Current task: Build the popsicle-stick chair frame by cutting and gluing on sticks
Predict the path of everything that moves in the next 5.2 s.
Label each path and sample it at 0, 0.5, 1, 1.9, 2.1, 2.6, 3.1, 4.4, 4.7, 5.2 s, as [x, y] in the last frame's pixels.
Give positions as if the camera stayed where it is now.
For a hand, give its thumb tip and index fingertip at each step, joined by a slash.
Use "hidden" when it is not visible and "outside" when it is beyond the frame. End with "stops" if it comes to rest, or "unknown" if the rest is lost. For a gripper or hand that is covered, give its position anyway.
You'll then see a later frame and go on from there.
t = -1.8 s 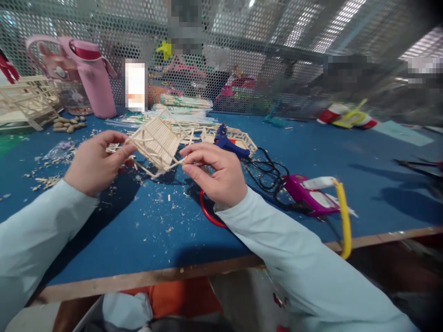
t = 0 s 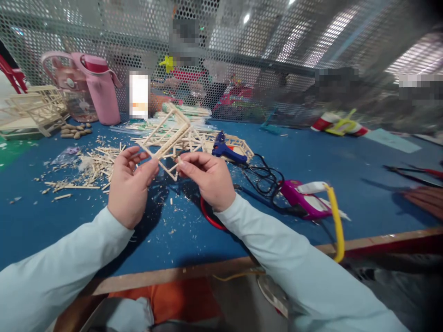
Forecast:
wooden stick chair frame: [167, 143] [167, 144] [162, 145] [163, 152] [162, 153] [163, 153] [164, 153] [166, 150] stops
left hand: [158, 155]/[141, 152] [172, 167]/[154, 155] [170, 169]/[151, 160] [173, 175]/[163, 168] [171, 176]/[166, 172] [172, 175]/[165, 176] [178, 175]/[169, 175] [178, 172]/[155, 152] [177, 174]/[157, 155] [177, 172]/[155, 150]
right hand: [173, 165]/[177, 166] [171, 168]/[174, 171] [166, 170]/[175, 171] [166, 178]/[171, 173] [164, 179]/[170, 175] [166, 176]/[169, 175] [166, 172]/[172, 177] [169, 169]/[173, 170] stops

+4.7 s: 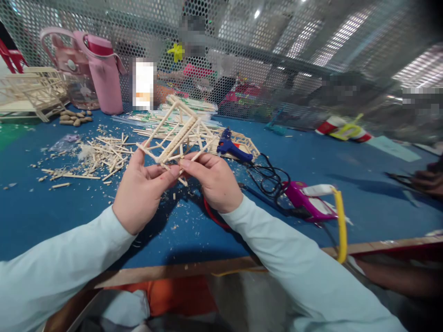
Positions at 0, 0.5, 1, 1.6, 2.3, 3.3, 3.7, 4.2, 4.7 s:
wooden stick chair frame: [176, 140] [176, 140] [178, 139] [180, 137] [187, 135] [184, 138] [178, 138] [170, 128] [164, 130]
blue hot glue gun: [231, 148] [231, 148] [231, 148] [231, 148] [231, 148] [231, 148] [229, 144] [250, 131] [241, 159]
left hand: [186, 167]/[164, 147] [185, 165]/[161, 141] [185, 166]/[158, 143] [181, 165]/[153, 137] [182, 164]/[177, 163] [170, 146]/[156, 145] [167, 142]/[159, 150] [151, 133]/[146, 140] [142, 137]/[142, 144]
right hand: [178, 161]/[179, 163] [179, 162]/[181, 163] [180, 163]/[183, 164] [176, 166]/[180, 165] [170, 177]/[176, 169] [178, 169]/[179, 172] [234, 149]/[231, 138] [242, 140]/[241, 135] [245, 173]/[223, 166]

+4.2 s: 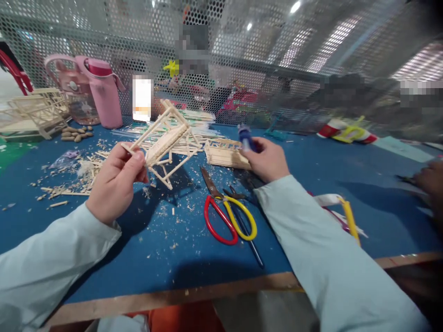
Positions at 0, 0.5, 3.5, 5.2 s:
wooden stick chair frame: [164, 145] [158, 147] [156, 145] [157, 173]
blue hot glue gun: [247, 141] [233, 174] [229, 177] [250, 166]
left hand: [145, 151]/[140, 158] [137, 154]/[136, 162] [129, 146]/[131, 156] [145, 188]/[140, 201]
right hand: [240, 151]/[238, 145] [240, 192]/[218, 183] [230, 196]/[216, 169] [255, 181]/[240, 159]

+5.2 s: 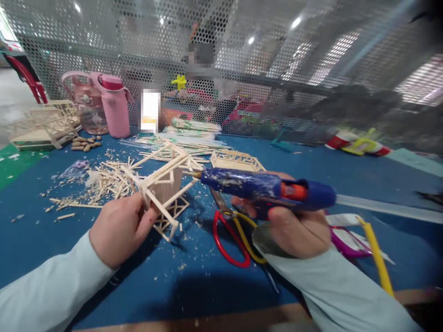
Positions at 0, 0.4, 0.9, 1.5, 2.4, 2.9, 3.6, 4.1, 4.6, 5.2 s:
wooden stick chair frame: [165, 187] [167, 185] [166, 185] [165, 183] [161, 157] [161, 157] [170, 174] [173, 182] [179, 190] [179, 190]
blue hot glue gun: [267, 189] [265, 197] [262, 196] [268, 194] [267, 202] [257, 173] [250, 156] [234, 165] [239, 173] [239, 173]
left hand: [153, 203]/[147, 216] [154, 201]/[149, 215] [154, 204]/[152, 214] [156, 203]/[149, 215] [139, 175]/[139, 160] [139, 175]/[139, 159] [152, 180]/[152, 171] [153, 189]/[160, 175] [140, 214]/[144, 190] [194, 258]/[168, 211]
right hand: [273, 206]/[255, 181] [267, 218]/[248, 186] [260, 216]/[242, 186] [265, 214]/[248, 181] [269, 225]/[243, 191] unknown

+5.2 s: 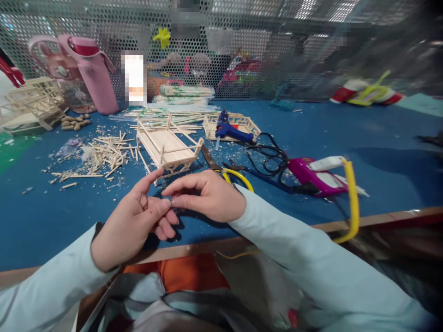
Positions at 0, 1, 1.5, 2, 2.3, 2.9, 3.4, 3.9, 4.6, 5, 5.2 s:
wooden stick chair frame: [168, 149] [168, 149] [168, 149] [169, 149] [170, 148] [171, 148] [170, 138] [157, 120] stops
left hand: [182, 197]/[162, 172] [163, 180]/[158, 181] [165, 180]/[159, 182] [169, 177]/[158, 184] [167, 176]/[161, 183] [169, 176]/[165, 182] [158, 159]/[156, 166] [146, 145]/[141, 145] [110, 124]/[99, 134] [124, 137]/[117, 139] [123, 138]/[122, 155]
right hand: [170, 202]/[161, 200] [173, 174]/[172, 177] [173, 174]/[171, 177] [173, 172]/[176, 175] [180, 171]/[180, 174] [200, 154]/[204, 137] [188, 150]/[186, 138] [175, 116]/[183, 92] [173, 113]/[184, 95] [176, 115]/[185, 97] [175, 116]/[185, 97]

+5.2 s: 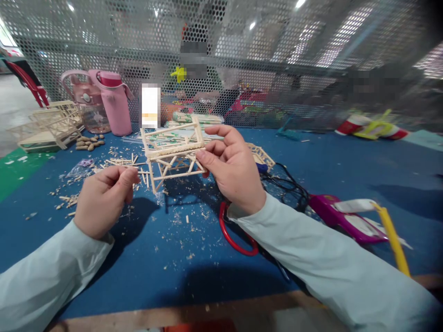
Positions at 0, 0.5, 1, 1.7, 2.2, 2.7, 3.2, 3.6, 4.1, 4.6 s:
wooden stick chair frame: [175, 151] [167, 159] [165, 161] [167, 161] stops
left hand: [137, 169]/[135, 187] [162, 180]/[145, 162] [164, 183]/[147, 158] [163, 182]/[149, 160] [163, 182]/[146, 156] [127, 157]/[110, 150] [155, 179]/[143, 179] [158, 193]/[156, 182] [159, 182]/[137, 164] [163, 185]/[138, 156]
right hand: [195, 151]/[205, 134] [188, 159]/[199, 137] [185, 160]/[196, 139] [184, 160]/[196, 139] [184, 158]/[199, 139] [189, 155]/[202, 138] [189, 155]/[201, 138] [187, 158]/[199, 139] stops

